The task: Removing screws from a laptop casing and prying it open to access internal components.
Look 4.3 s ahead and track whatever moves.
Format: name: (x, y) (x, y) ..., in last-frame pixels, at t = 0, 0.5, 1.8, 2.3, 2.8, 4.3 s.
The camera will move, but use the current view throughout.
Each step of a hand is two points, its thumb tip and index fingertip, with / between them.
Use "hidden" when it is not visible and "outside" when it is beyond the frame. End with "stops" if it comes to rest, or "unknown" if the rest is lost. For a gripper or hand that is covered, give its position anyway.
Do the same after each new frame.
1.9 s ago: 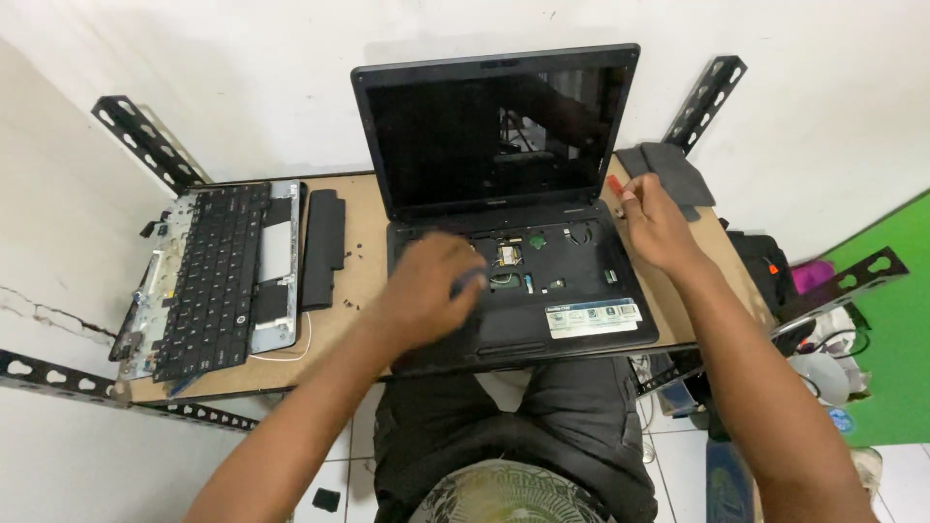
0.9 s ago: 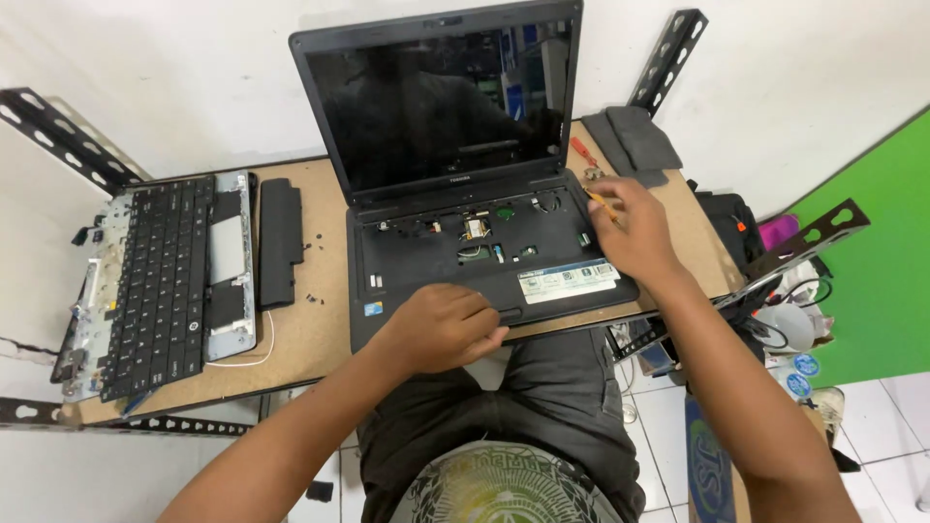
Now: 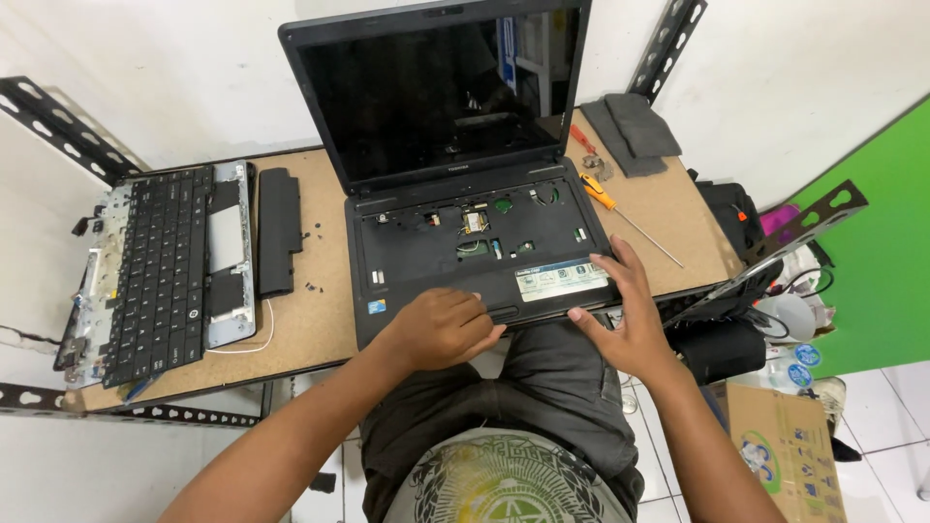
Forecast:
left hand: (499, 326)/(479, 329) (499, 328)/(476, 331) (593, 312)/(608, 254) (590, 307)/(608, 268) (594, 305)/(604, 280) (604, 317)/(624, 264)
right hand: (569, 311)/(592, 256) (568, 317)/(583, 251) (605, 307)/(623, 238) (615, 306)/(628, 233) (612, 301)/(621, 236) (616, 309)/(645, 236)

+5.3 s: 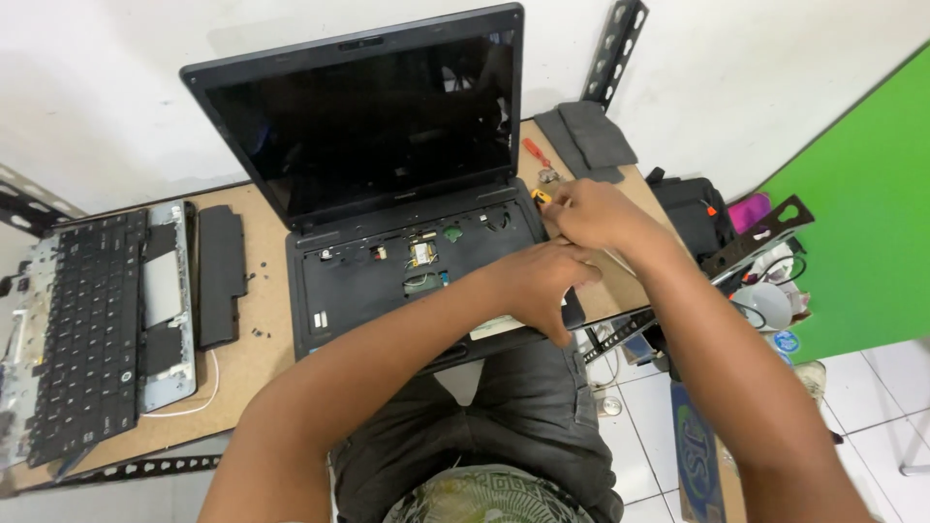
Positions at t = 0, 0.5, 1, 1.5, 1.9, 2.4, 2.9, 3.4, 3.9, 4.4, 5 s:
left hand: (563, 345)/(575, 298) (572, 342)/(573, 302) (447, 355)/(428, 280) (320, 285)/(269, 256) (314, 279)/(283, 272) (320, 282)/(289, 284) (319, 285)/(291, 286) (321, 288)/(294, 293) (322, 285)/(295, 292) (324, 287)/(298, 292) (329, 289)/(299, 293)
right hand: (542, 215)/(551, 226) (499, 212)/(534, 209) (510, 212)/(544, 186) (505, 197)/(547, 187) (508, 193)/(544, 191) (519, 212)/(535, 219) (511, 226)/(528, 201) (502, 213)/(522, 216) (515, 202)/(531, 206) (505, 212)/(520, 202) (487, 224)/(494, 203)

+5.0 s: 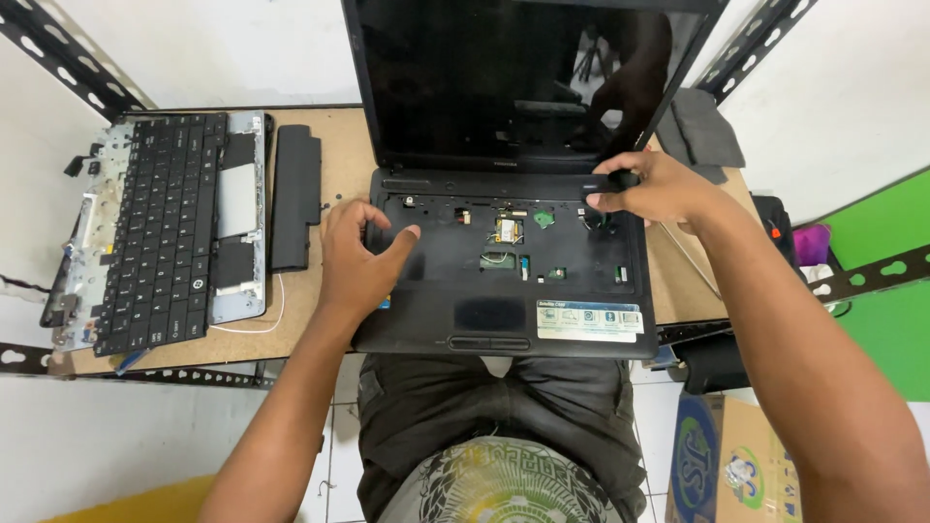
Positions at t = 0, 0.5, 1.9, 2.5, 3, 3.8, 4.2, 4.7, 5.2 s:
left hand: (416, 234)/(384, 232) (419, 236)/(386, 232) (516, 104)/(502, 52) (580, 201)/(551, 191) (582, 203)/(559, 185) (583, 196)/(560, 182) (585, 197)/(555, 186) (588, 204)/(570, 174) (588, 201)/(569, 175)
right hand: (592, 199)/(600, 178) (592, 215)/(600, 179) (585, 205)/(602, 179) (595, 202)/(605, 181) (593, 202)/(610, 181) (591, 210)/(619, 178) (591, 212)/(617, 183) (596, 211)/(616, 186) (601, 193)/(619, 192)

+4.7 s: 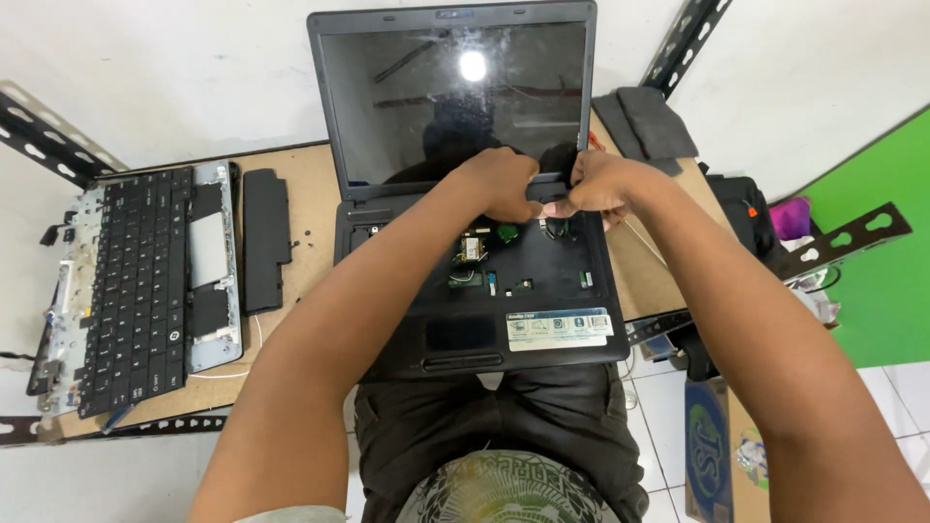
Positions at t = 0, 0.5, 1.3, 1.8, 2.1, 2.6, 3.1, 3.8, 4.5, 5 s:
left hand: (543, 211)/(526, 184) (543, 209)/(525, 185) (544, 210)/(527, 190) (566, 214)/(535, 193) (590, 210)/(566, 200) (581, 213)/(572, 198) (579, 220)/(571, 204) (504, 218)/(476, 216) (503, 211)/(474, 204) (501, 223)/(483, 193)
right hand: (552, 217)/(571, 190) (552, 200)/(571, 197) (580, 192)/(588, 183) (578, 196)/(583, 191) (576, 205)/(578, 190) (575, 202)/(588, 187) (577, 211)/(584, 191) (580, 211)/(587, 190) (508, 225)/(512, 197) (504, 231)/(511, 200)

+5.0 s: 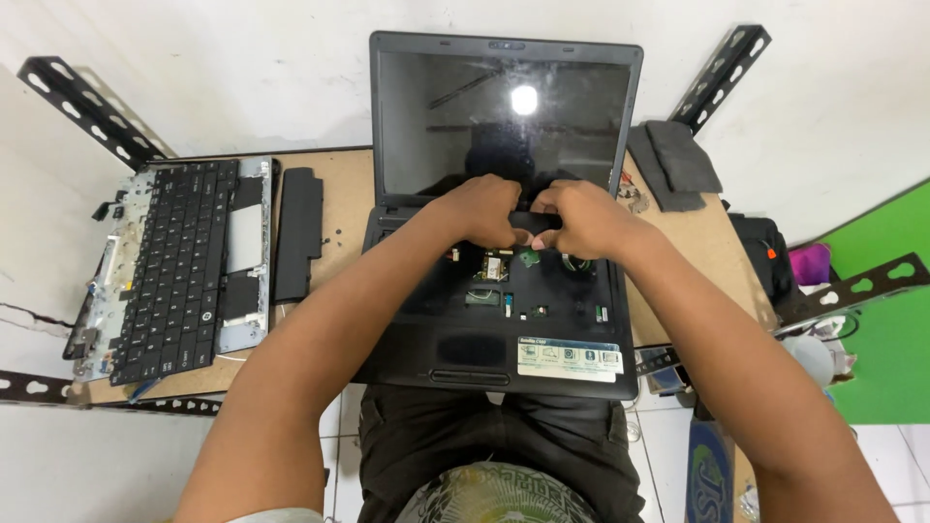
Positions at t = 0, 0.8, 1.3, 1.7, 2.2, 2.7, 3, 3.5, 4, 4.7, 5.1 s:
left hand: (529, 238)/(513, 208) (493, 244)/(475, 218) (478, 237)/(459, 209) (474, 240)/(453, 213) (461, 240)/(444, 219) (438, 235)/(418, 211) (439, 234)/(418, 208) (436, 235)/(420, 213) (388, 236)/(374, 213) (388, 239)/(382, 214) (386, 232)/(387, 212)

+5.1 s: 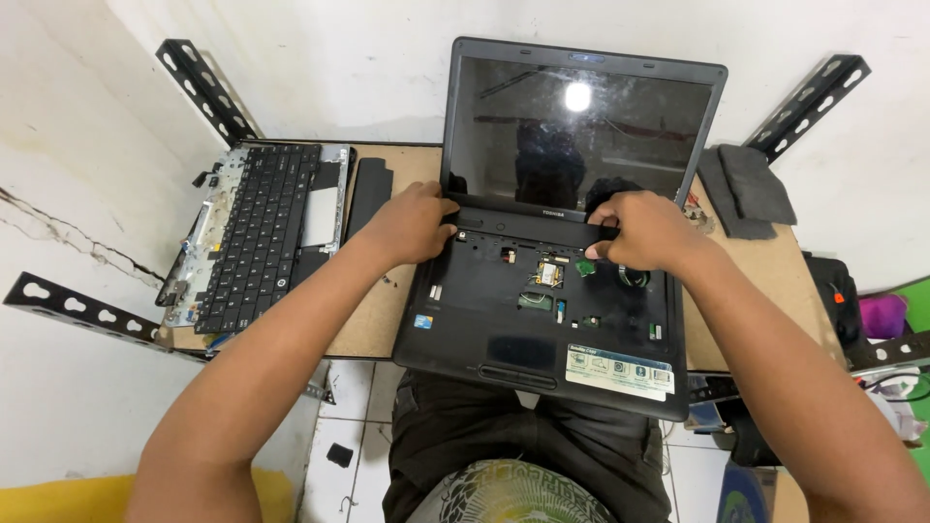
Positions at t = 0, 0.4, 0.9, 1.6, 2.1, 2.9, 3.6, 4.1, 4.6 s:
black Toshiba laptop: (555, 227) (556, 226) (558, 227) (558, 228) (558, 227) (556, 229) (556, 238) (542, 238) (532, 235)
left hand: (451, 225)/(453, 207) (454, 226)/(453, 213) (467, 240)/(451, 219) (470, 239)/(449, 221) (464, 236)/(450, 220) (462, 236)/(453, 220) (455, 395)/(415, 325) (438, 386)/(403, 342) (429, 378)/(401, 354)
right hand: (594, 250)/(593, 231) (592, 252)/(592, 233) (590, 257)/(595, 233) (595, 254)/(596, 232) (590, 254)/(594, 229) (567, 254)/(568, 228) (442, 242)/(429, 242) (435, 263)/(422, 241) (401, 319)/(399, 308)

